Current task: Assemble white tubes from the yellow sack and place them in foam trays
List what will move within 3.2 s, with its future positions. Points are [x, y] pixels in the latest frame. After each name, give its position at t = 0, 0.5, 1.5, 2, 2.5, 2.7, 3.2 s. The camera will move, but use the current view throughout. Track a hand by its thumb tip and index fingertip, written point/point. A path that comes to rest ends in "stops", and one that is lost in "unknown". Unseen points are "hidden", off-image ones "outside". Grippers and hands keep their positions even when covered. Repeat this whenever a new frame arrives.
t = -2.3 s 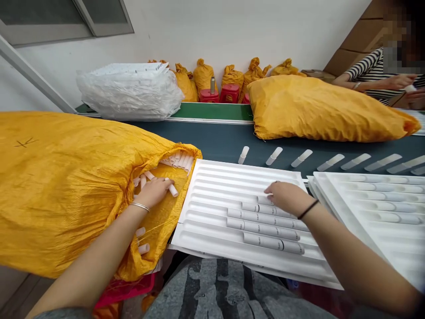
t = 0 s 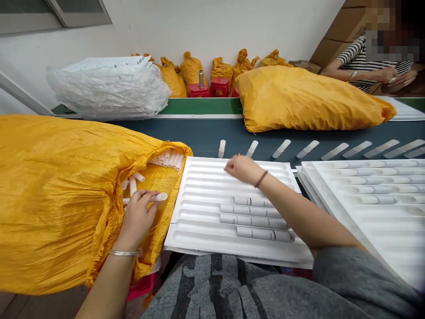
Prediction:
plain white tube sleeve: [155, 197] [189, 199] [210, 224] [344, 202] hidden hidden hidden
printed white tube: [233, 209] [231, 209] [234, 220] [367, 200] hidden hidden hidden
plain white tube sleeve: hidden hidden hidden hidden hidden [148, 200] [179, 200]
printed white tube: [284, 197] [284, 197] [284, 197] [284, 197] [284, 197] [275, 195] [257, 198]
left hand: [160, 200]/[160, 194] [190, 204]/[177, 189] [215, 225]/[212, 218] [196, 214]/[194, 191] unknown
right hand: [225, 171]/[228, 174] [232, 209]/[230, 206] [239, 226]/[228, 213] [361, 205]/[349, 194] [307, 196]/[300, 189] [276, 193]/[273, 195] [260, 201]/[255, 190]

